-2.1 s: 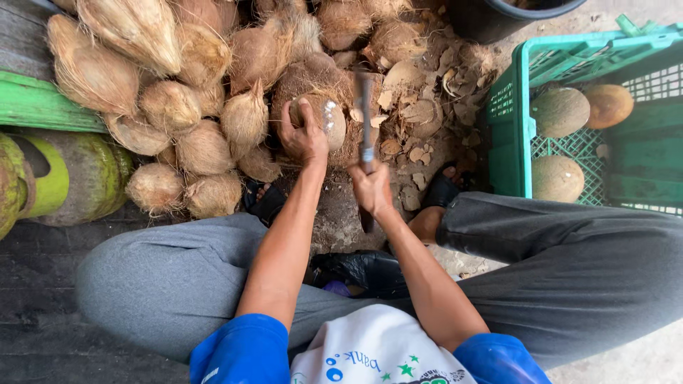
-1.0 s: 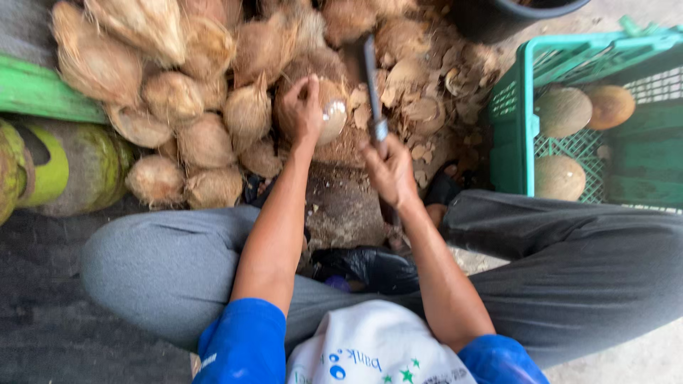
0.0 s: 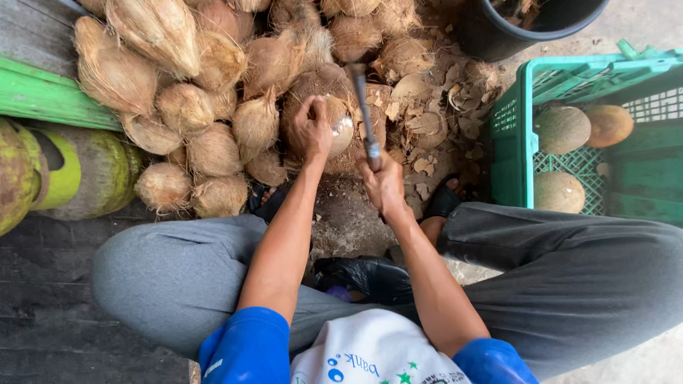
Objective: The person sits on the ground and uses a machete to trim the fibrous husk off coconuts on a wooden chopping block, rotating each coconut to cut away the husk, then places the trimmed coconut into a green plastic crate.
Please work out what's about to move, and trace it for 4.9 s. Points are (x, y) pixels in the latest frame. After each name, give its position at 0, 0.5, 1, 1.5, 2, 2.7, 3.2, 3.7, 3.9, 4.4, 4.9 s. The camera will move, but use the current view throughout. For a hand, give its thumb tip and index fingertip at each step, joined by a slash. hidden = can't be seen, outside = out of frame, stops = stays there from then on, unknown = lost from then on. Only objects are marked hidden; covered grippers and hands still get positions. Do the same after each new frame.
machete with wooden handle: (371, 143) (373, 150) (377, 145) (366, 157) (367, 150) (361, 149) (368, 151) (359, 151) (380, 138) (380, 134) (369, 143)
left hand: (317, 96)/(316, 101) (320, 98)/(320, 102) (315, 101)/(311, 102) (314, 99)/(305, 101) (316, 91)/(316, 101) (319, 92)/(317, 103) (317, 96)/(316, 102) (300, 108)/(304, 108) (305, 105)/(309, 106) (310, 100)/(312, 100) (302, 99)/(304, 101)
right hand: (362, 160)/(364, 172) (361, 162)/(372, 177) (361, 159)/(366, 176) (352, 171)/(363, 183) (352, 163)/(364, 181) (356, 160)/(359, 175) (352, 163)/(360, 177) (342, 168)/(353, 183) (361, 160)/(367, 175) (361, 151)/(369, 170) (354, 160)/(362, 177)

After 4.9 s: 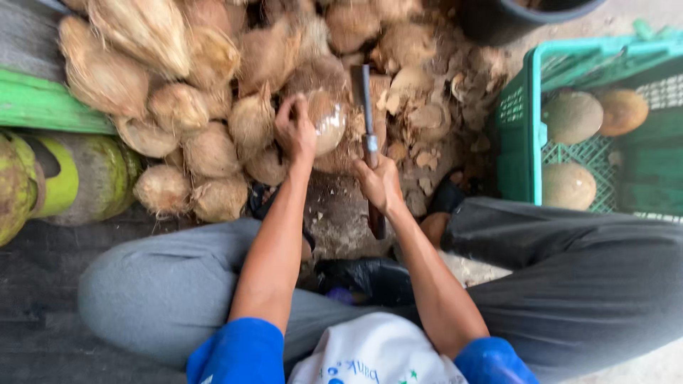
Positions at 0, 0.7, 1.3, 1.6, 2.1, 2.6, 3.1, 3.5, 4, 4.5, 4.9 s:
machete with wooden handle: (369, 141) (356, 155) (361, 150) (365, 152) (409, 130) (381, 134) (385, 129) (366, 141) (364, 145) (356, 150) (387, 131)
left hand: (300, 97)/(302, 99) (298, 101)/(286, 95) (321, 104)/(300, 101) (322, 107)/(298, 104) (318, 106)/(303, 90) (334, 105)/(309, 98) (313, 92)/(313, 106) (310, 94)/(313, 104) (314, 94)/(315, 99) (306, 92)/(307, 106) (318, 95)/(314, 103)
right hand: (354, 159)/(363, 176) (344, 172)/(356, 183) (350, 167)/(359, 180) (359, 168)/(366, 180) (387, 147)/(393, 160) (365, 156)/(371, 171) (362, 151)/(368, 170) (355, 158)/(358, 171) (349, 162)/(361, 179) (347, 165)/(359, 179) (359, 151)/(365, 170)

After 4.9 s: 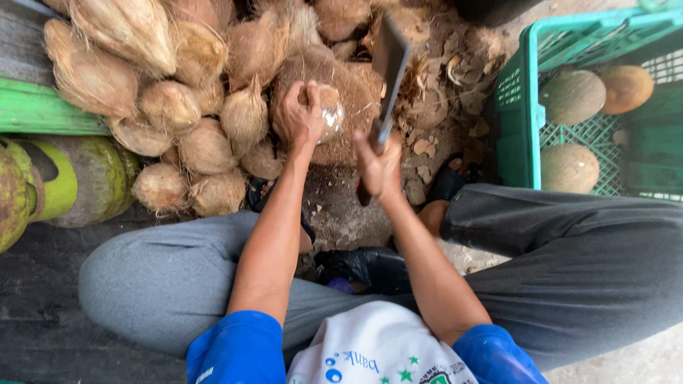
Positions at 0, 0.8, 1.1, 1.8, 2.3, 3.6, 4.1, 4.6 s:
round coconut with white chipped spots: (315, 114) (316, 115) (293, 115) (309, 114) (312, 120) (297, 112) (311, 113) (315, 112)
machete with wooden handle: (383, 119) (356, 147) (365, 129) (355, 141) (360, 146) (366, 134) (360, 134) (365, 130)
left hand: (312, 85)/(309, 94) (311, 87)/(304, 89) (279, 89)/(280, 106) (314, 89)/(293, 86) (311, 97)/(295, 90) (289, 93)/(270, 81) (312, 85)/(296, 82) (316, 87)/(297, 86)
right hand: (355, 141)/(362, 160) (340, 165)/(346, 177) (346, 150)/(355, 163) (344, 159)/(358, 172) (347, 161)/(355, 176) (352, 152)/(356, 161) (347, 154)/(356, 167) (351, 145)/(360, 159)

